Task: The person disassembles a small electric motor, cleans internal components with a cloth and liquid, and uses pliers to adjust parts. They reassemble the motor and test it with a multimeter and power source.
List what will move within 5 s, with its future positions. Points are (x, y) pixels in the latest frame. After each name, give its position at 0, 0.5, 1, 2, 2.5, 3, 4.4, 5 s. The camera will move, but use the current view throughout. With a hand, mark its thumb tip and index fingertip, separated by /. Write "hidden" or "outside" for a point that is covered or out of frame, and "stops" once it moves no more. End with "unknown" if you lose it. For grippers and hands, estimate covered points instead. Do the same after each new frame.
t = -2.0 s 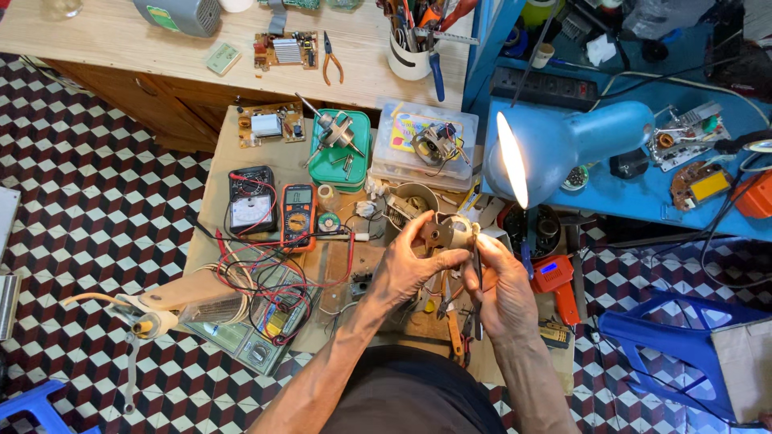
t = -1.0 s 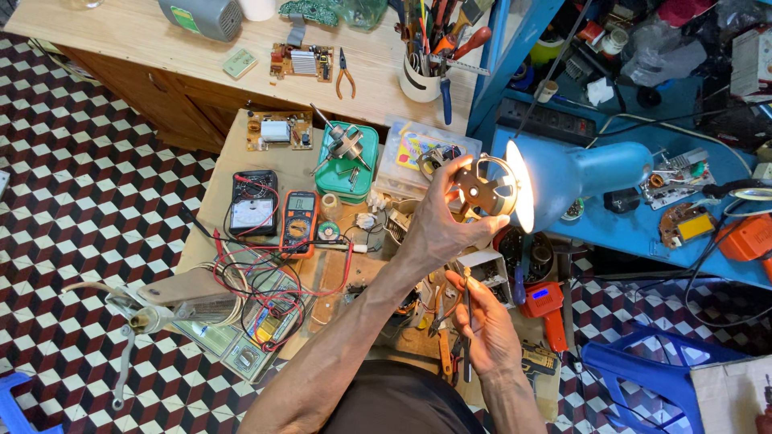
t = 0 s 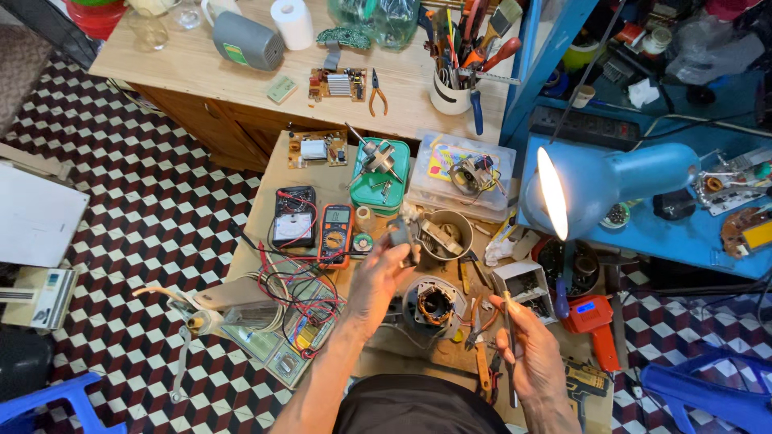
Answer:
round metal motor end cap: (404, 239) (364, 269) (344, 276) (352, 282) (352, 283) (347, 283) (354, 303) (365, 283)
long metal tweezers: (510, 350) (488, 339) (492, 338) (494, 334) (488, 340) (489, 340) (408, 332) (407, 296)
small stained cloth wad: (505, 294) (480, 304) (486, 305) (488, 302) (483, 303) (489, 311) (381, 312) (369, 278)
left hand: (401, 248)/(407, 230) (344, 271)/(364, 261) (324, 279)/(345, 267) (329, 286)/(353, 275) (329, 284)/(355, 276) (322, 284)/(352, 276) (326, 302)/(358, 298) (349, 274)/(376, 270)
right hand: (516, 303)/(498, 299) (491, 310)/(479, 307) (495, 314)/(488, 310) (497, 309)/(490, 305) (490, 311)/(485, 305) (492, 320)/(491, 313) (392, 328)/(391, 315) (376, 292)/(379, 279)

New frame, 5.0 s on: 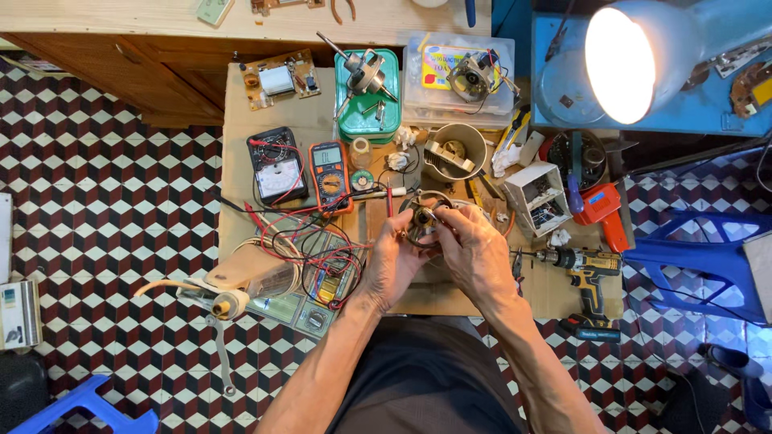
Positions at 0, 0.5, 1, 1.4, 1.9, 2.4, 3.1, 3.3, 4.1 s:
round metal motor end cap: (425, 221) (442, 190) (442, 174) (438, 172) (447, 176) (457, 192) (458, 201) (461, 198) (461, 195)
long metal tweezers: (471, 223) (464, 194) (513, 261) (526, 252) (559, 211) (538, 199) (526, 204) (524, 206) (518, 212)
small stained cloth wad: (428, 213) (448, 183) hidden hidden hidden hidden hidden hidden hidden
left hand: (407, 214)/(432, 204) (440, 187)/(445, 183) (443, 166)/(450, 167) (441, 164)/(447, 164) (451, 170)/(453, 165) (457, 189)/(458, 174) (455, 174)/(461, 185) (449, 158)/(465, 177) (443, 159)/(460, 174)
right hand: (440, 227)/(438, 213) (460, 199)/(458, 187) (521, 241)/(517, 223) (533, 234)/(517, 225) (535, 205)/(511, 201) (506, 200)/(510, 179) (501, 208)/(502, 193) (498, 206)/(502, 191) (492, 203)/(499, 193)

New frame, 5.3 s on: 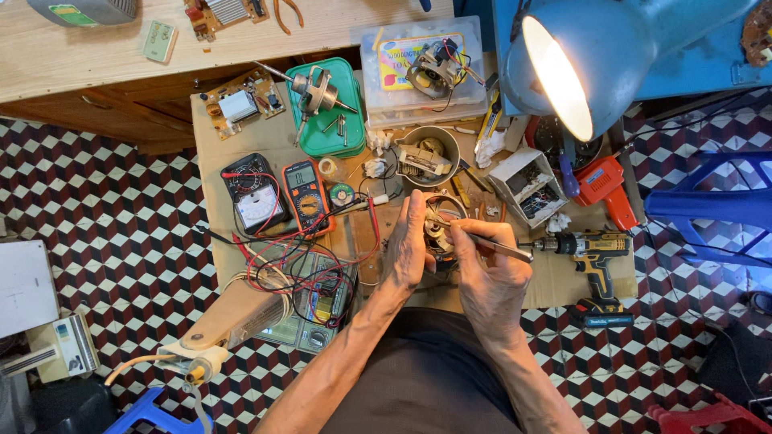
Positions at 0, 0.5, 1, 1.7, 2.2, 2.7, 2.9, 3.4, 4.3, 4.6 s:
long metal tweezers: (486, 241) (485, 251) (493, 248) (493, 253) (503, 253) (503, 251) (500, 255) (492, 267) (512, 260) (503, 260)
left hand: (409, 197)/(432, 198) (418, 209)/(436, 198) (416, 213)/(429, 192) (414, 208)/(428, 188) (416, 205)/(429, 189) (404, 194)/(433, 188) (414, 198)/(434, 195) (410, 198)/(440, 199) (408, 204)/(427, 187) (406, 198)/(434, 192)
right hand: (456, 231)/(462, 224) (452, 242)/(460, 229) (462, 240)/(469, 226) (466, 245)/(472, 234) (476, 242)/(485, 233) (478, 240)/(488, 232) (471, 242)/(480, 234) (465, 254)/(474, 248) (480, 248)/(490, 240) (469, 248)/(482, 238)

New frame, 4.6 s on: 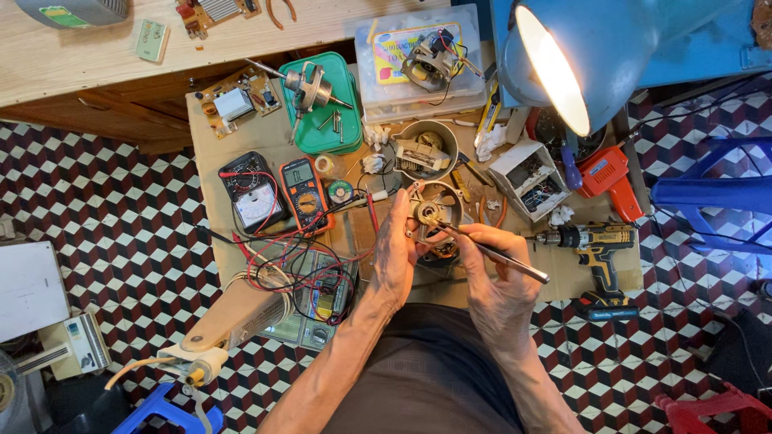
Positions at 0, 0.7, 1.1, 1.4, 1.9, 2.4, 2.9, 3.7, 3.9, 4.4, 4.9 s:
round metal motor end cap: (434, 212) (435, 227) (440, 229) (434, 226) (423, 225) (383, 218) (318, 237) (337, 254) (334, 256) (344, 267) (322, 294)
long metal tweezers: (497, 256) (478, 290) (488, 252) (527, 229) (558, 228) (533, 235) (578, 243) (518, 212) (533, 220) (472, 280) hidden
small stained cloth wad: (438, 223) (434, 228) (432, 231) (450, 220) (487, 215) (476, 219) (524, 218) (476, 202) hidden hidden hidden
left hand: (398, 194)/(428, 187) (412, 193)/(439, 206) (422, 196)/(445, 218) (410, 196)/(438, 210) (392, 195)/(425, 200) (350, 198)/(372, 194) (283, 231)/(311, 224) (303, 242)/(330, 235) (299, 248)/(326, 242) (309, 257)/(335, 247) (287, 287)/(312, 276)
right hand: (462, 244)/(475, 234) (449, 271)/(447, 257) (456, 249)/(462, 235) (500, 223)/(506, 216) (547, 221)/(552, 218) (530, 228)/(527, 226) (572, 233)/(572, 233) (508, 208)/(513, 206) (528, 222)/(531, 220) (473, 273)/(465, 275) (467, 264)/(475, 239)

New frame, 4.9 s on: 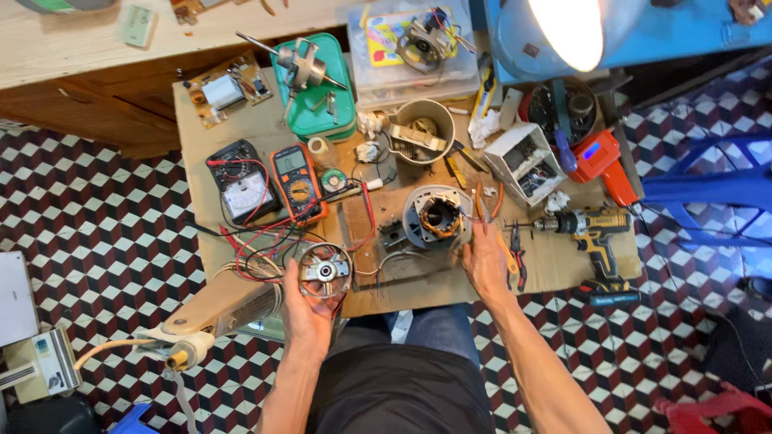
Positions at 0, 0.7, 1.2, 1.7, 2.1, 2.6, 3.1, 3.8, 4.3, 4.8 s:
round metal motor end cap: (324, 270) (365, 233) (357, 223) (349, 212) stops
yellow bottle cap: (490, 227) (508, 234) (460, 228) hidden hidden hidden (334, 149) (323, 147) (324, 133) (324, 133)
left hand: (289, 263)/(313, 255) (346, 219)/(359, 226) (347, 188)/(318, 173) (348, 167)/(326, 146) (345, 172)/(323, 145) (343, 173)/(326, 147) (337, 172)/(322, 147) (332, 166)/(323, 150) (324, 187)/(332, 181) (367, 211)/(374, 199)
right hand: (465, 246)/(472, 222) (514, 232)/(518, 226) (459, 232)/(465, 211) (329, 151)/(319, 134) (348, 163)/(330, 145) (337, 160)/(335, 135) (336, 161)/(347, 146) (323, 162)/(333, 139) (482, 222)/(493, 203) (488, 254)/(490, 239)

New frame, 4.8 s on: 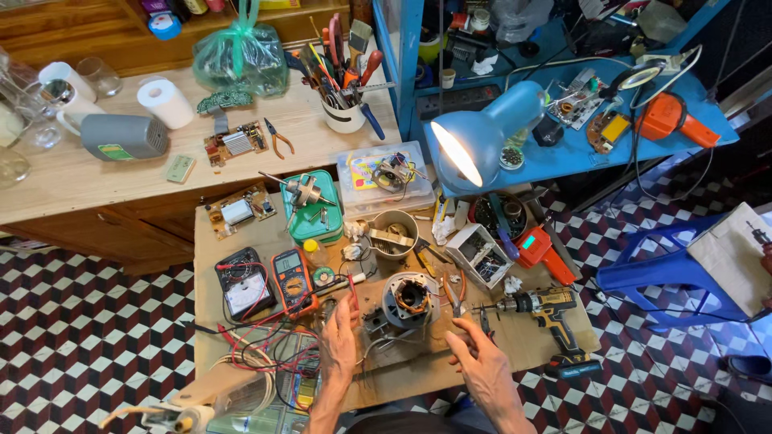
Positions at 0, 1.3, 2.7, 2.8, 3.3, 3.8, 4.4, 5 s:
metal motor housing with wires: (393, 172) (393, 172) (383, 153) (386, 155) (450, 216) (456, 238) (447, 240) (444, 245)
left hand: (342, 305)/(349, 295) (402, 265)/(386, 250) (401, 173)/(366, 129) (405, 177)/(370, 128) (467, 235)/(428, 179) (483, 258)/(428, 199) (471, 263)/(418, 217) (468, 268)/(418, 221)
right hand: (453, 341)/(456, 327) (509, 347)/(507, 323) (503, 342)/(514, 330) (502, 339)/(513, 328) (483, 239)/(457, 244) (469, 237)/(444, 239) (464, 235)/(437, 236) (465, 234)/(443, 233)

